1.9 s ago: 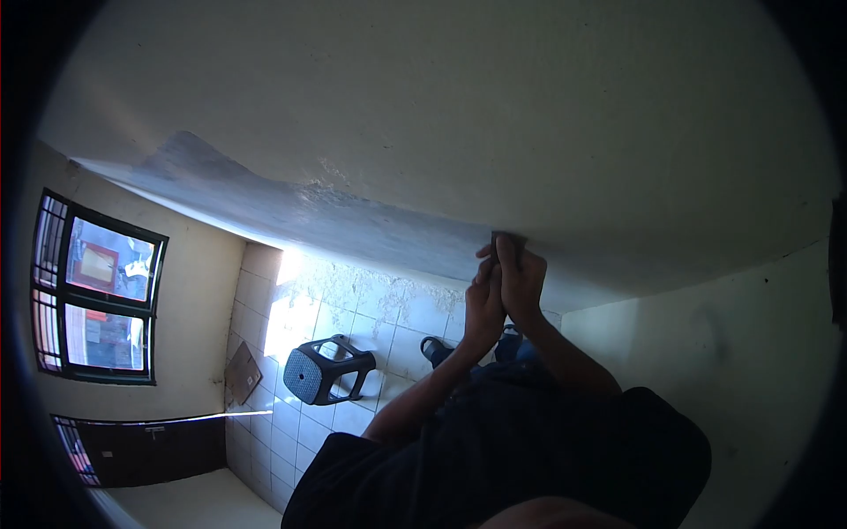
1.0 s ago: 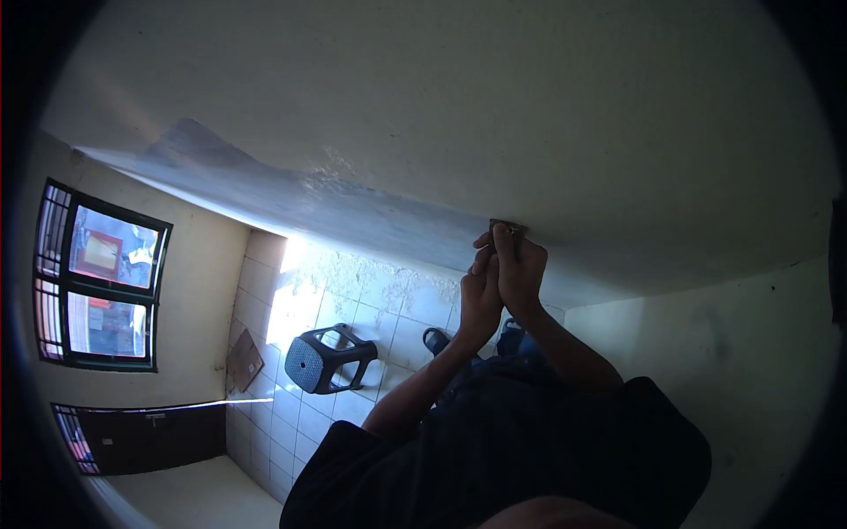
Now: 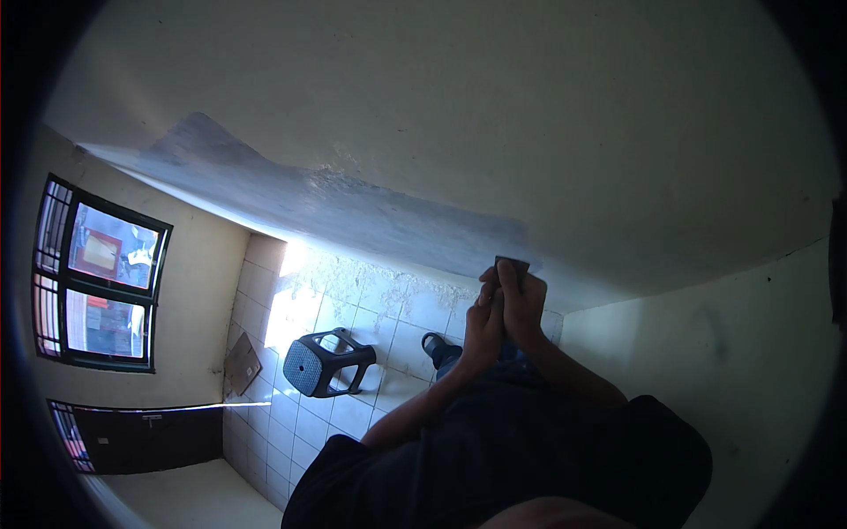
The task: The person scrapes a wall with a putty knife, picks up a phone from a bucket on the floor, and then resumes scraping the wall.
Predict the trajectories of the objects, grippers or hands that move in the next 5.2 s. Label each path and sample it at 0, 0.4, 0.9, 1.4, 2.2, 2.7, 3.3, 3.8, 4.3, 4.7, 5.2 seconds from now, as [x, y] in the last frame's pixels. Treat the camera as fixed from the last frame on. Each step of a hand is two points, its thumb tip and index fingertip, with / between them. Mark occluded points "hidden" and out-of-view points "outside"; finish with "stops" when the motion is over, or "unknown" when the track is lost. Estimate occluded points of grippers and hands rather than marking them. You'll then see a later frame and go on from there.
putty knife: [508, 275] [474, 281] [487, 262] [483, 237] [474, 254] [469, 257] [453, 239] [448, 252] [451, 261] [454, 247] [438, 264]
left hand: [496, 290]/[506, 297] [470, 294]/[482, 309] [483, 285]/[493, 301] [476, 267]/[484, 265] [460, 275]/[473, 271] [459, 278]/[470, 267] [444, 247]/[459, 282] [439, 262]/[458, 297] [448, 269]/[464, 299] [445, 259]/[463, 286] [435, 271]/[449, 304]
right hand: [501, 261]/[486, 280] [468, 280]/[467, 301] [478, 257]/[457, 265] [478, 223]/[456, 247] [463, 241]/[451, 264] [454, 248]/[442, 268] [472, 282]/[459, 288] [466, 306]/[459, 308] [480, 289]/[471, 292] [474, 300]/[468, 302] [483, 281]/[473, 283]

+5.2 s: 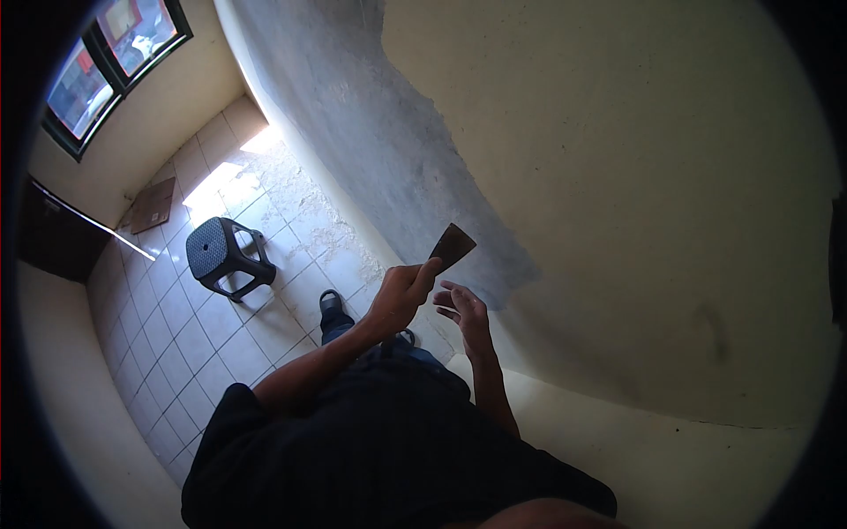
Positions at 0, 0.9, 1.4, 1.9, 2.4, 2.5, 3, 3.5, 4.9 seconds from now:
putty knife: [446, 253] [439, 261] [483, 239] [475, 240] [479, 241] [456, 261] [477, 231] [475, 243] [482, 250]
left hand: [442, 257]/[428, 292] [431, 268]/[420, 300] [468, 244]/[453, 284] [465, 243]/[451, 282] [466, 249]/[451, 289] [444, 268]/[432, 306] [465, 238]/[451, 283] [462, 247]/[448, 294] [472, 254]/[457, 294]
right hand: [455, 290]/[442, 284] [452, 295]/[437, 291] [454, 298]/[440, 293] [454, 302]/[439, 297] [448, 289]/[432, 285] [451, 288]/[434, 282] [464, 297]/[448, 290] [483, 285]/[467, 277] [473, 302]/[458, 296]

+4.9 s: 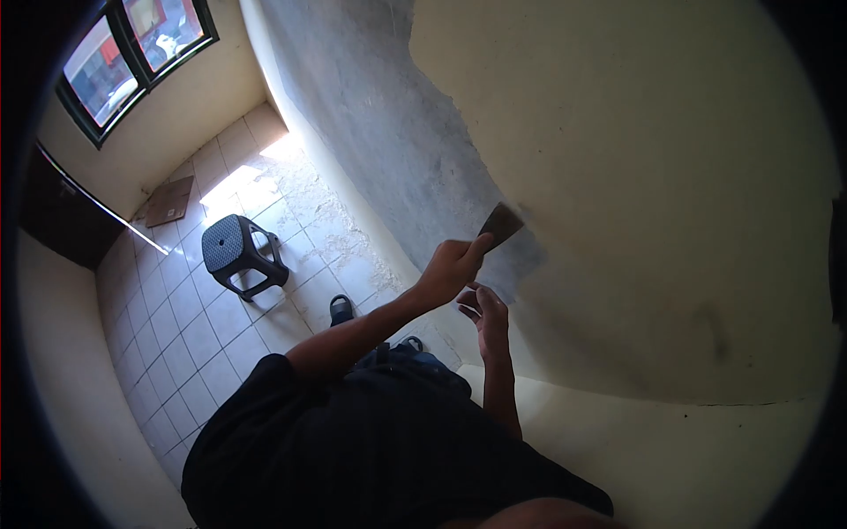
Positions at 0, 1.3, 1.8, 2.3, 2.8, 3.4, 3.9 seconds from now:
putty knife: [494, 233] [332, 294] [145, 361] [314, 506] [241, 502] [250, 491] [246, 483]
left hand: [484, 235]/[469, 275] [328, 307]/[328, 290] [149, 365]/[157, 362] [319, 502]/[319, 501] [240, 501]/[242, 498] [246, 490]/[250, 488] [246, 485]/[248, 484]
right hand: [483, 290]/[469, 285] [515, 228]/[525, 191] [203, 343]/[180, 323] [145, 365]/[140, 370] [135, 469]/[136, 473] [248, 489]/[249, 485] [260, 487]/[243, 482]

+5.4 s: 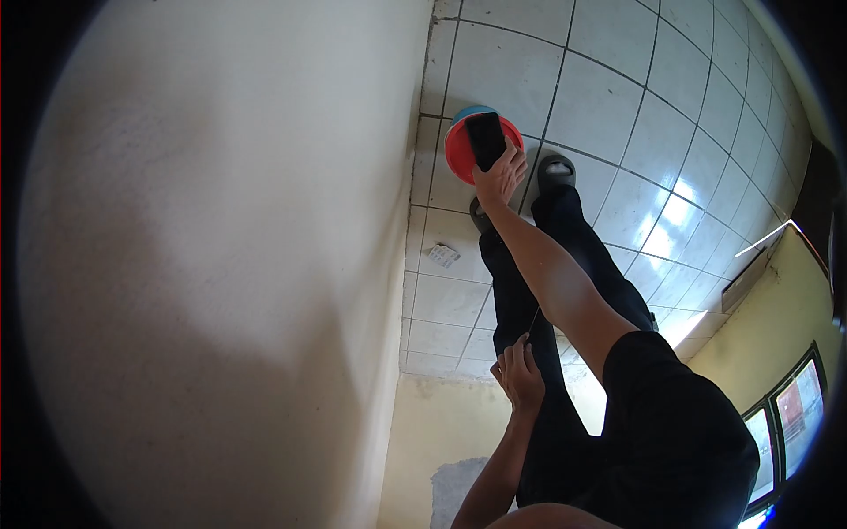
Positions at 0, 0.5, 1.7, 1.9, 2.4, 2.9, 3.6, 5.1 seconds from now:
putty knife: [531, 327] [521, 345] [571, 434] [577, 449] [556, 514] [572, 526] outside outside
left hand: [530, 346]/[526, 335] [516, 362]/[513, 350] [587, 435]/[580, 425] [579, 454]/[582, 443] [550, 517]/[555, 511] outside/[567, 527] outside outside
right hand: [479, 166]/[511, 136] [579, 233]/[608, 190] outside/[644, 517] outside outside/[511, 524] outside/[563, 521] outside outside

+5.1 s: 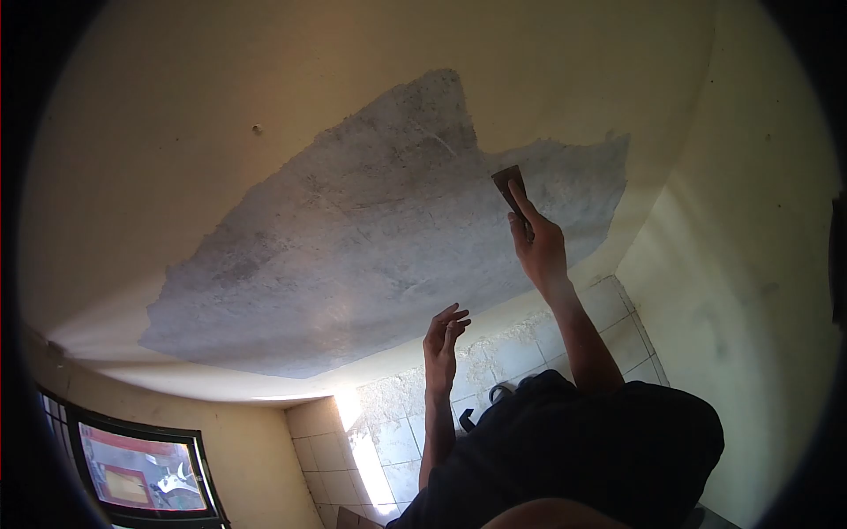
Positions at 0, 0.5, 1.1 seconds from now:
putty knife: [515, 197] [507, 195] [503, 179]
right hand: [514, 218]/[513, 183] [504, 208]/[509, 173] [497, 198]/[503, 161]

